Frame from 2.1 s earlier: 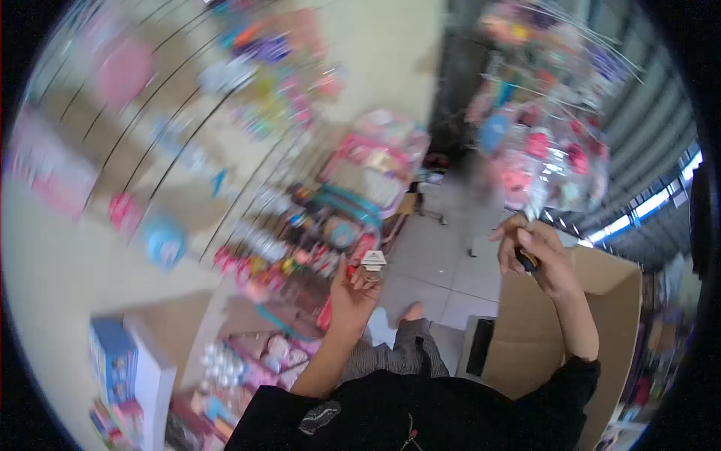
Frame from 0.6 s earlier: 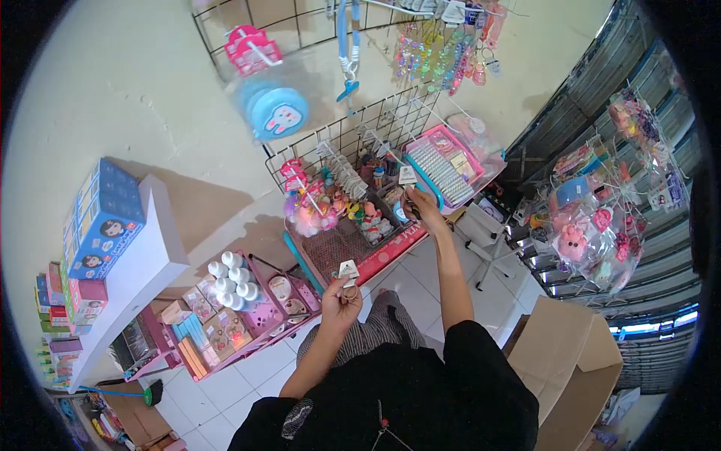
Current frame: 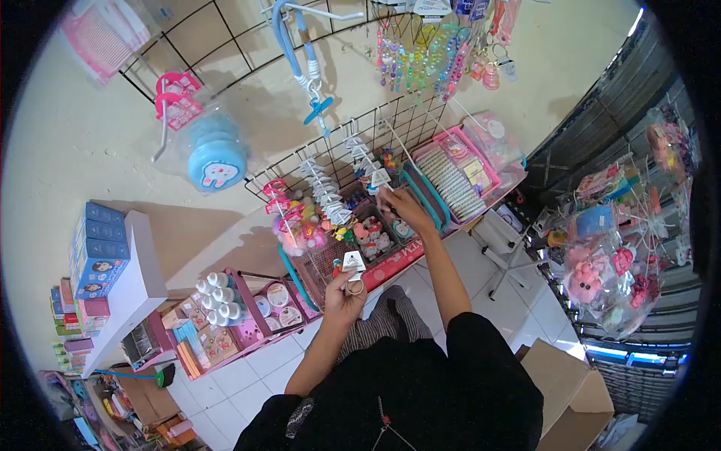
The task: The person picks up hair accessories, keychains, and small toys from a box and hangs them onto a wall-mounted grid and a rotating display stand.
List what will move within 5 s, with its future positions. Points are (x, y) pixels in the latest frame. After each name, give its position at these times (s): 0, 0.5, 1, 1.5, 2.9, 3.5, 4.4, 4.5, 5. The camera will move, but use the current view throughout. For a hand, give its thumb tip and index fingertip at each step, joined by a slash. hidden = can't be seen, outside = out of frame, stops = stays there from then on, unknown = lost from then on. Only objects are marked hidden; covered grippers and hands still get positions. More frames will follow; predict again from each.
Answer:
red charm hair tie on white card: (351, 271) (376, 247) (384, 227) (389, 206) hidden hidden hidden hidden hidden
pink charm hair tie on white card: hidden hidden hidden hidden hidden hidden outside outside (584, 290)
orange flower hair tie: hidden hidden hidden hidden (535, 393) (535, 393) (558, 416) (580, 412) (452, 293)
left hand: (351, 271)/(346, 268) (377, 250)/(375, 239) (364, 250)/(378, 244) (360, 256)/(371, 248) (562, 443)/(567, 436) (499, 403)/(512, 395) (565, 427)/(561, 422) (591, 419)/(585, 419) (445, 260)/(448, 289)
right hand: (383, 191)/(382, 207) (403, 221)/(400, 215) (400, 209)/(392, 207) (400, 194)/(393, 194) (534, 432)/(539, 429) (502, 419)/(509, 421) (568, 450)/(570, 443) (588, 445)/(586, 439) (574, 307)/(582, 309)

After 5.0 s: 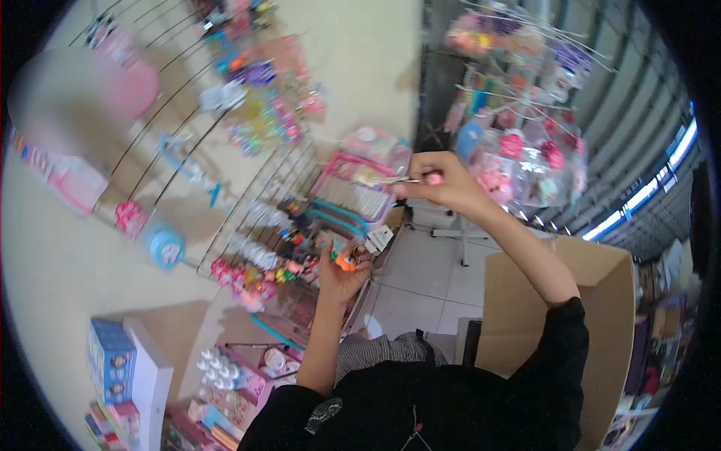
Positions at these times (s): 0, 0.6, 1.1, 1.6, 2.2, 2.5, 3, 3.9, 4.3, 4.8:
pink charm hair tie on white card: (406, 179) (300, 231) (301, 228) (298, 227) hidden hidden hidden hidden hidden hidden
orange flower hair tie: (351, 257) (296, 293) (301, 287) (301, 272) (312, 247) (310, 243) hidden hidden hidden hidden
left hand: (331, 238)/(345, 255) (290, 290)/(291, 285) (293, 279)/(295, 279) (291, 263)/(294, 260) (298, 239)/(299, 238) (295, 236)/(297, 234) (307, 239)/(307, 233) (567, 299)/(565, 295) (546, 292)/(553, 283) (552, 297)/(554, 292)
right hand: (403, 193)/(425, 192) (303, 225)/(309, 234) (303, 224)/(312, 230) (298, 229)/(305, 234) (310, 239)/(307, 238) (309, 243)/(310, 234) (345, 231)/(347, 233) (552, 320)/(553, 316) (528, 323)/(537, 323) (545, 329)/(547, 328)

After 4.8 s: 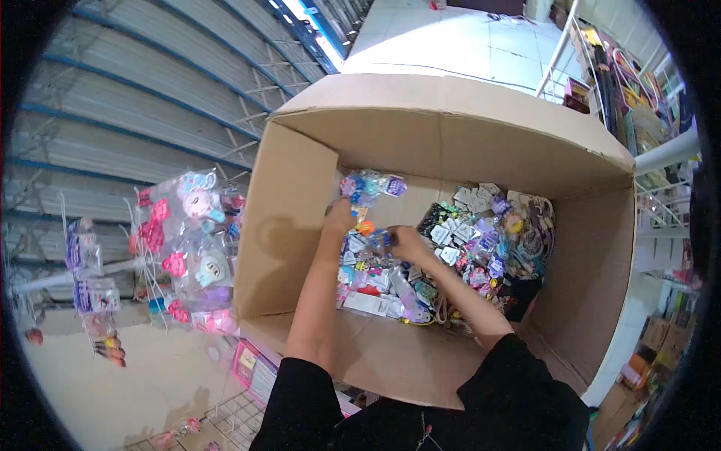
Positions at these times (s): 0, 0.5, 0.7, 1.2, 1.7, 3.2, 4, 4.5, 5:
packaged blue bead strap: (377, 241) (315, 305) (193, 419) outside (168, 442) (176, 442) outside stops
blue charm hair tie on white card: hidden (317, 235) (211, 328) outside outside outside outside (283, 445) (286, 442)
left hand: (351, 218)/(348, 209) (328, 250)/(314, 230) (216, 336)/(204, 319) outside outside outside outside (281, 449)/(279, 448) (300, 444)/(296, 439)
right hand: (386, 250)/(389, 238) (359, 243)/(359, 209) (213, 318)/(212, 267) (136, 440)/(133, 434) (165, 419)/(164, 418) (177, 423)/(177, 419) (221, 436)/(227, 441) (270, 436)/(277, 436) (274, 445)/(267, 439)

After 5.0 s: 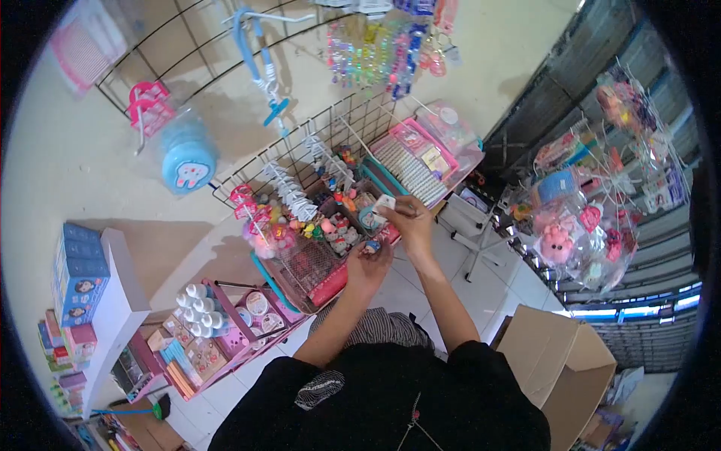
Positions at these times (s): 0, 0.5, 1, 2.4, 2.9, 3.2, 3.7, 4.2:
blue charm hair tie on white card: (379, 225) (359, 203) hidden hidden hidden hidden hidden hidden
clear accessory packet with purple header: hidden hidden hidden (543, 385) (554, 412) (588, 423) (618, 311) (533, 163)
mint bow clip packet: hidden hidden hidden hidden (551, 399) (584, 401) (500, 264) (343, 261)
blue clip packet with pink header: hidden hidden hidden (542, 359) (560, 390) (596, 383) (473, 257) (307, 268)
left hand: (362, 240)/(373, 239) (354, 226)/(368, 226) (366, 225)/(380, 225) (539, 367)/(545, 352) (559, 392)/(563, 386) (595, 387)/(597, 382) (480, 255)/(483, 238) (310, 268)/(322, 244)
right hand: (386, 212)/(392, 196) (357, 189)/(359, 177) (404, 219)/(410, 198) (531, 388)/(537, 395) (548, 412)/(553, 414) (592, 424)/(597, 423) (637, 292)/(643, 282) (548, 148)/(556, 94)

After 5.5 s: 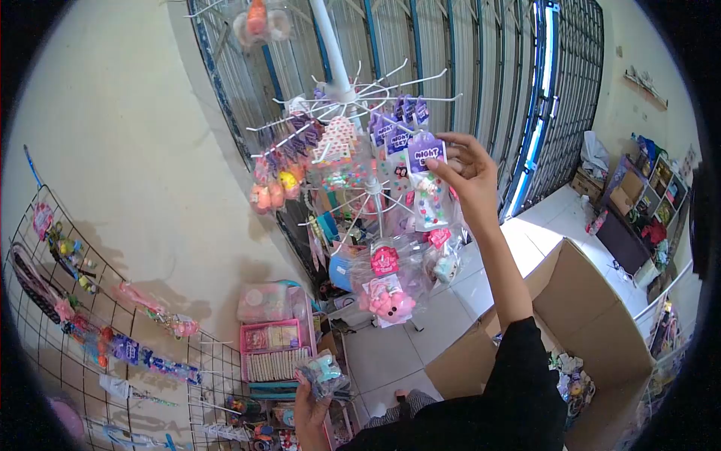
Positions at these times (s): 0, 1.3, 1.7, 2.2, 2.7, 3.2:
clear accessory packet with purple header: (429, 180) (401, 161) stops
mint bow clip packet: (326, 371) (288, 408) (277, 376) (421, 186) (472, 120) (427, 155)
blue clip packet with pink header: (312, 378) (278, 426) (273, 429) (305, 402) (298, 395) (297, 400)
left hand: (302, 381)/(309, 369) (273, 425)/(271, 412) (269, 431)/(270, 420) (289, 408)/(292, 396) (286, 396)/(291, 389) (300, 404)/(296, 393)
right hand: (431, 166)/(438, 140) (282, 416)/(276, 403) (295, 374)/(276, 353) (424, 204)/(418, 175) (477, 119)/(473, 107) (428, 172)/(424, 162)

